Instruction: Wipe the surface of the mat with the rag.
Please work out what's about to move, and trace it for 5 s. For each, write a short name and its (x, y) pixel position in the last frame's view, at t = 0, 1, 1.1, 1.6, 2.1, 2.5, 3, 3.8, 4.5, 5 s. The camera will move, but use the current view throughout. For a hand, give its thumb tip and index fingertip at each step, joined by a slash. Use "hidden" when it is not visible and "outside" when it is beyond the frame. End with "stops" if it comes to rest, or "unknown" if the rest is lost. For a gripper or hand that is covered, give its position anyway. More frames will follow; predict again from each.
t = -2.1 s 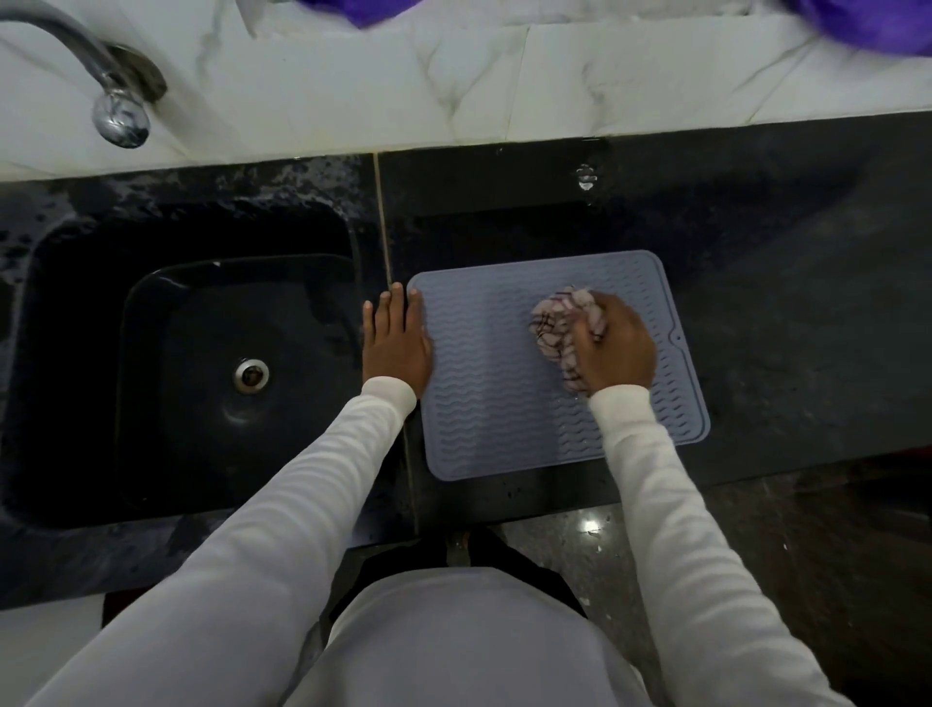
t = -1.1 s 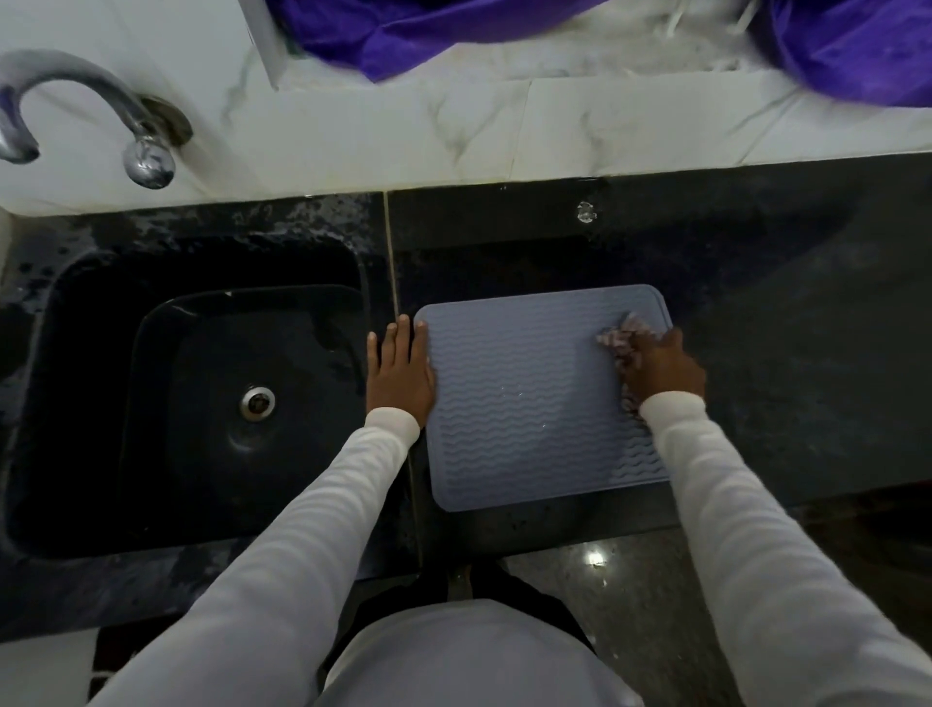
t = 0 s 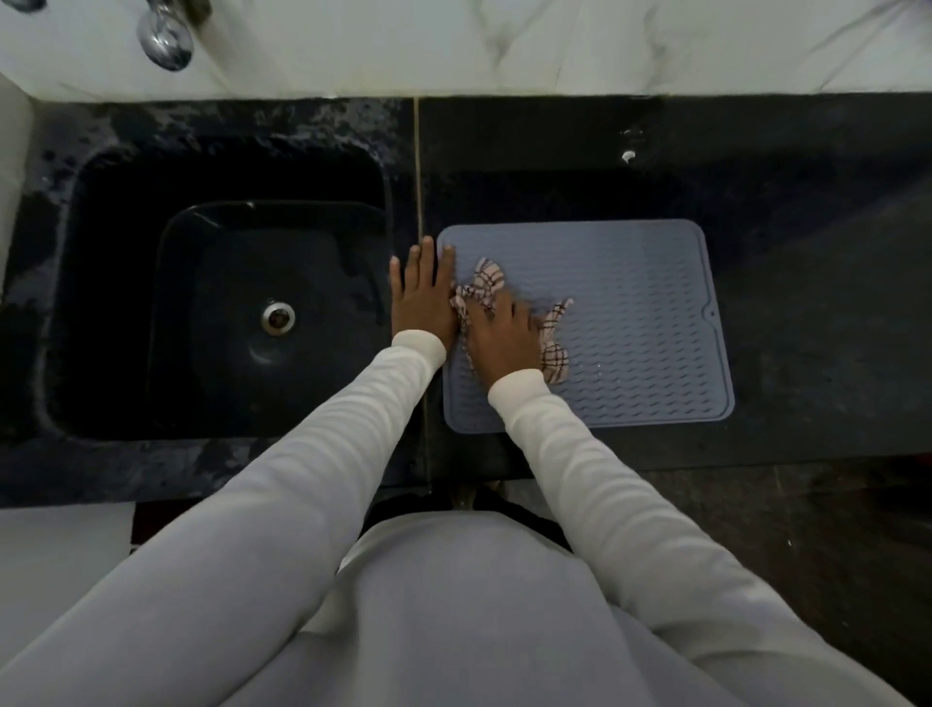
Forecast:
checkered rag: (502, 313) (704, 312) (709, 313) (497, 331) (559, 332) (661, 322) (704, 325) (550, 340) (710, 334) (496, 362)
right hand: (478, 329)/(478, 307) (696, 326)/(714, 295) (700, 325)/(718, 296) (498, 340)/(490, 313) (552, 364)/(552, 322) (650, 331)/(661, 301) (704, 325)/(718, 309) (545, 357)/(544, 327) (717, 338)/(730, 311) (488, 355)/(497, 338)

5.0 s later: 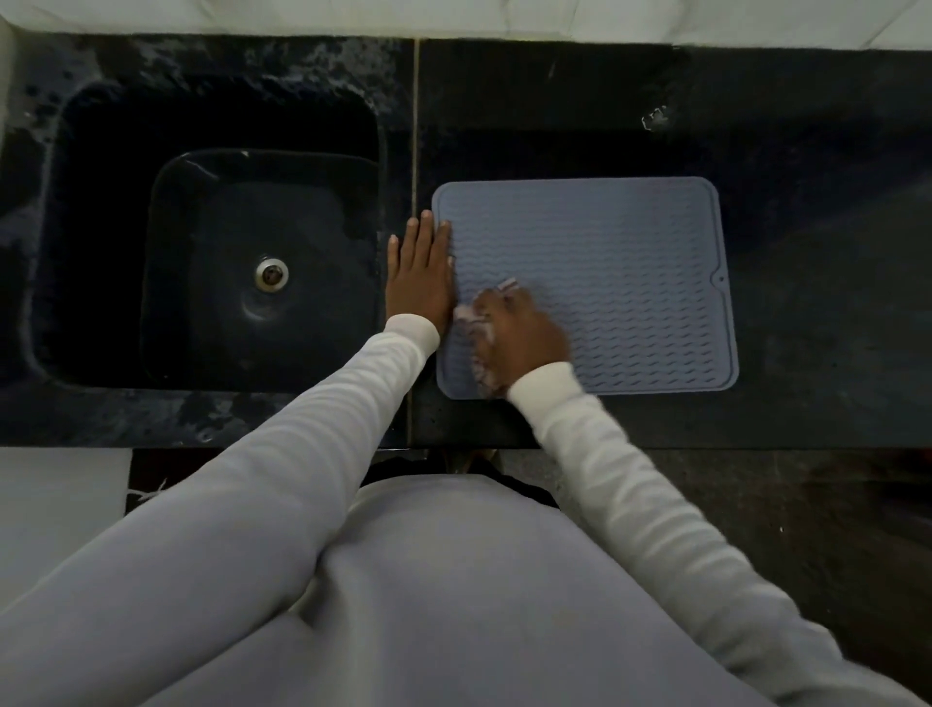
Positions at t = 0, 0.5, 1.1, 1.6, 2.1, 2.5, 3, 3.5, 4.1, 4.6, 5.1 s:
checkered rag: (484, 329) (549, 331) (713, 328) (479, 353) (530, 361) (658, 357) (709, 357) (471, 352) (590, 361) (714, 352) (665, 357)
right hand: (475, 322)/(486, 305) (546, 332)/(550, 310) (716, 326)/(733, 306) (476, 364)/(472, 326) (529, 371)/(533, 341) (660, 359)/(680, 328) (708, 343)/(735, 329) (457, 376)/(455, 330) (587, 364)/(598, 336) (713, 349)/(738, 329) (655, 351)/(678, 327)

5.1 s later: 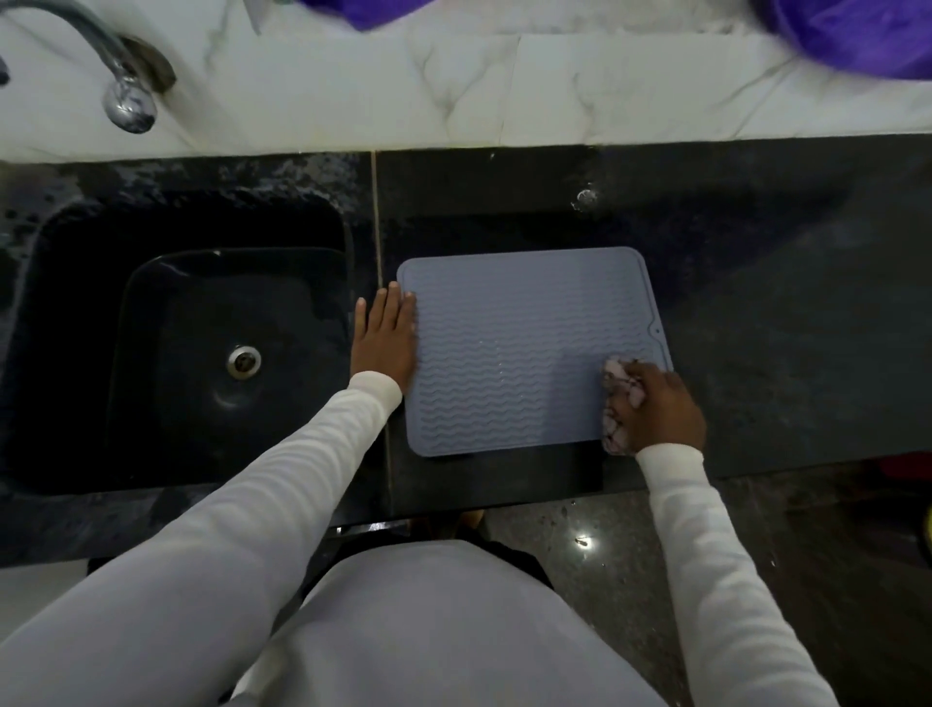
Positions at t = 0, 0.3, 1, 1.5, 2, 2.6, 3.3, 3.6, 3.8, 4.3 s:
checkered rag: (622, 401) (441, 348) (596, 343) (589, 339) (460, 411) (611, 405) (548, 419) (668, 410) (657, 409) (484, 393)
left hand: (409, 326)/(405, 289) (418, 338)/(403, 296) (411, 328)/(403, 296) (412, 328)/(403, 295) (411, 329)/(403, 296) (412, 329)/(404, 296) (426, 336)/(405, 303) stops
right hand: (612, 397)/(628, 373) (432, 362)/(435, 332) (597, 342)/(598, 312) (593, 337)/(594, 310) (465, 433)/(450, 403) (604, 405)/(613, 376) (552, 435)/(540, 409) (667, 426)/(662, 393) (644, 405)/(648, 377) (481, 424)/(467, 388)

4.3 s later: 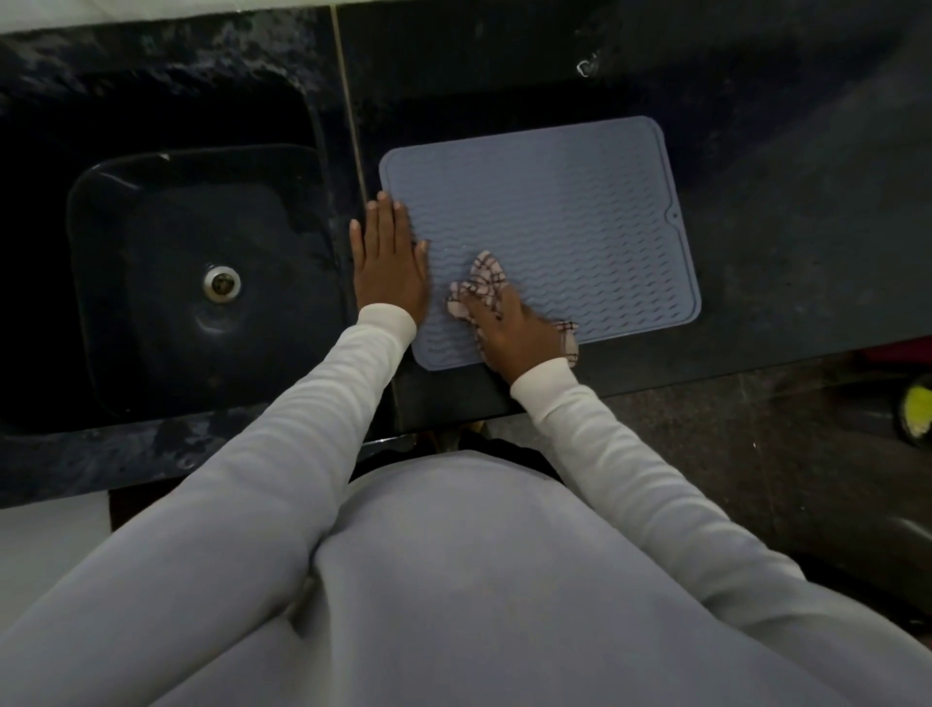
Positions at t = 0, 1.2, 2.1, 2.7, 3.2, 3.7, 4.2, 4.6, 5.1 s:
checkered rag: (488, 302) (470, 276) (616, 247) (419, 197) (585, 192) (453, 165) (648, 147) (466, 187) (535, 194)
left hand: (417, 242)/(391, 204) (408, 241)/(389, 203) (408, 239)/(390, 202) (399, 241)/(384, 189) (401, 235)/(389, 183) (403, 203)/(390, 163) (405, 204)/(392, 162) (415, 208)/(395, 174) (410, 224)/(393, 186)
right hand: (486, 334)/(469, 297) (463, 313)/(450, 276) (619, 245)/(624, 212) (415, 205)/(410, 162) (590, 153)/(600, 139) (444, 190)/(438, 137) (656, 143)/(663, 117) (464, 173)/(461, 144) (536, 217)/(529, 170)

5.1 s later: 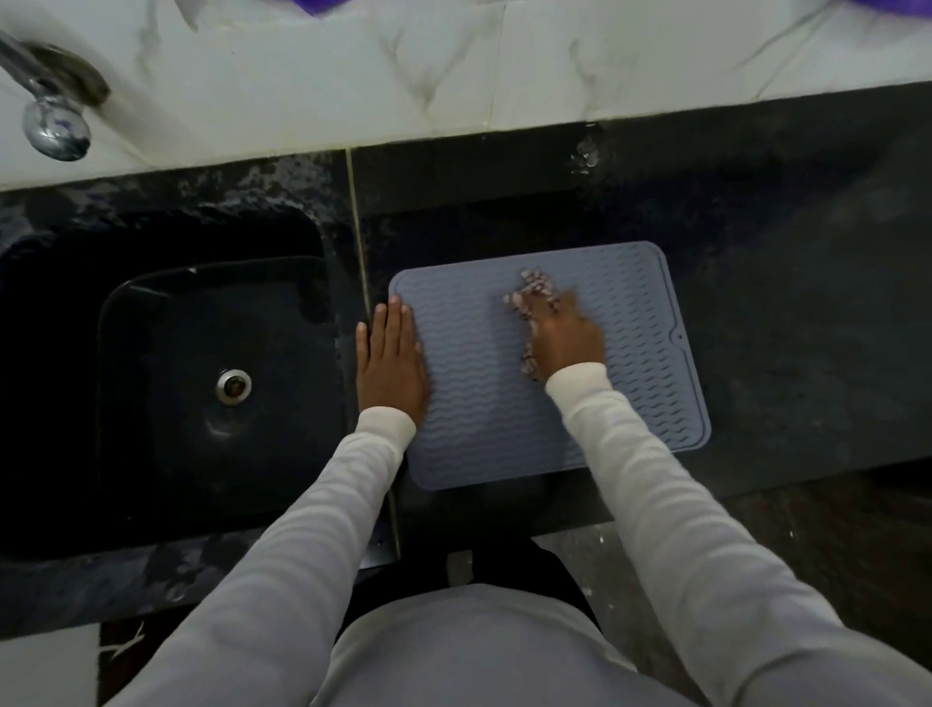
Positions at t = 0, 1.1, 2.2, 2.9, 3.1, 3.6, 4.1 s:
checkered rag: (533, 313) (448, 360) (450, 400) (676, 370) (636, 385) (484, 422) (677, 389)
left hand: (411, 343)/(397, 308) (416, 348)/(403, 308) (420, 361)/(403, 318) (405, 357)/(400, 318) (406, 353)/(400, 318) (417, 354)/(402, 319) (414, 354)/(400, 319)
right hand: (535, 335)/(527, 291) (441, 406)/(445, 342) (433, 419)/(435, 382) (679, 373)/(691, 353) (638, 364)/(659, 350) (483, 446)/(473, 413) (683, 394)/(687, 368)

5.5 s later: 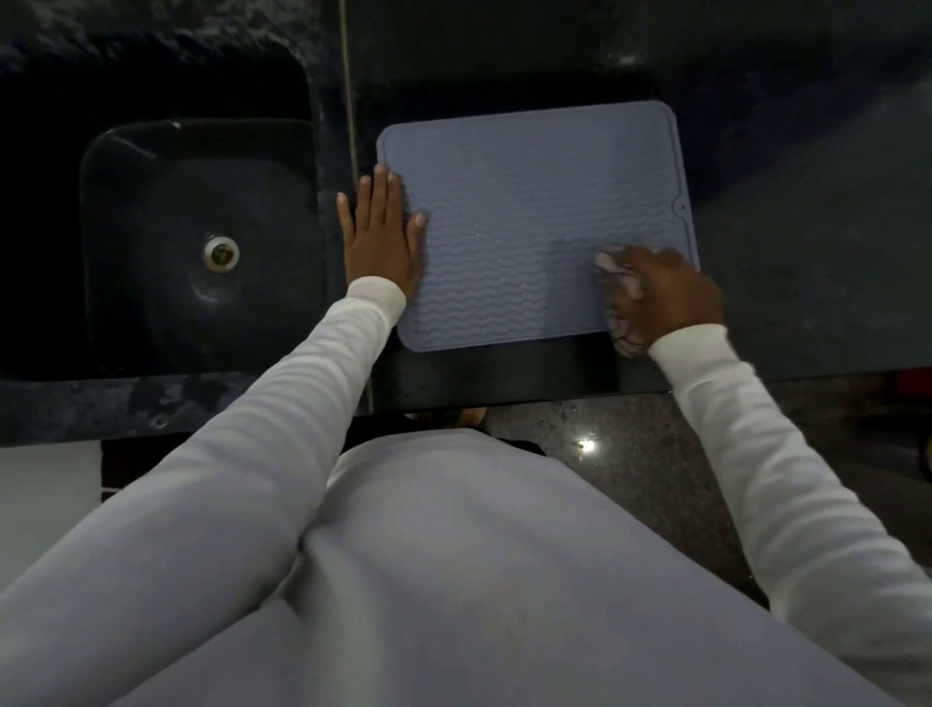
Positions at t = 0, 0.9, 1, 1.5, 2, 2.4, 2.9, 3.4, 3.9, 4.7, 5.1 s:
checkered rag: (620, 296) (703, 303) (697, 301) (473, 260) (643, 251) (567, 226) (543, 226) (661, 219) (437, 193) (440, 140) (498, 138)
left hand: (415, 214)/(387, 178) (408, 234)/(389, 197) (410, 234)/(390, 197) (405, 229)/(388, 189) (403, 229)/(385, 191) (405, 230)/(387, 192) (403, 229)/(388, 192) (403, 230)/(388, 190) (404, 234)/(384, 194) (393, 180)/(380, 143) (387, 176)/(381, 122)
right hand: (611, 280)/(619, 255) (685, 293)/(695, 256) (681, 287)/(699, 259) (467, 274)/(458, 251) (643, 244)/(645, 215) (565, 215)/(570, 185) (547, 234)/(548, 197) (663, 197)/(679, 175) (435, 204)/(424, 176) (437, 127)/(444, 100) (497, 136)/(495, 100)

